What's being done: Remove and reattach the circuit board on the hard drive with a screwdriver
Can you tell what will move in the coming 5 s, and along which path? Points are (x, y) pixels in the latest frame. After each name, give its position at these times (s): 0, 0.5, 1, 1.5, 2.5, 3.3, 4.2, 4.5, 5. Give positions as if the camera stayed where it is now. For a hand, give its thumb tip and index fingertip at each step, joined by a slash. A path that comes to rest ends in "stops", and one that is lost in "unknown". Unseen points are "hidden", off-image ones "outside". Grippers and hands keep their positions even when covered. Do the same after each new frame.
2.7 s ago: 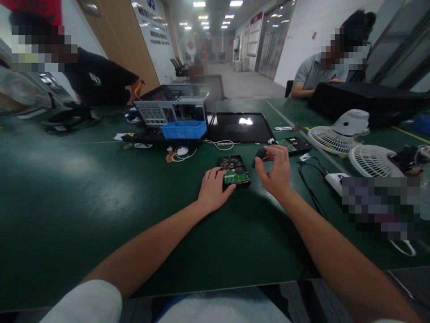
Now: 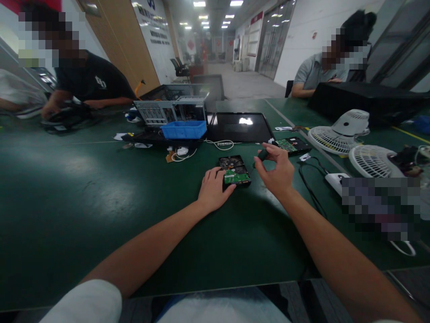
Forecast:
black hard drive with green circuit board: (234, 170) (234, 170) (234, 170) (234, 170) (234, 171) (232, 167) (224, 183) (225, 179) (221, 172)
green and black screwdriver: (261, 156) (259, 157) (262, 157) (259, 157) (262, 166) (266, 166) (252, 181) (252, 184) (253, 185)
left hand: (233, 184)/(227, 172) (233, 184)/(227, 172) (233, 184)/(227, 171) (233, 184)/(227, 171) (240, 183)/(225, 168) (238, 182)/(229, 154) (216, 179)/(216, 184) (216, 174)/(218, 172) (207, 168)/(209, 164)
right hand: (256, 160)/(265, 149) (257, 160)/(262, 147) (258, 159)/(264, 149) (257, 160)/(263, 148) (257, 166)/(255, 166) (257, 166)/(257, 167) (241, 184)/(239, 180) (240, 184)/(238, 181) (239, 177)/(236, 169)

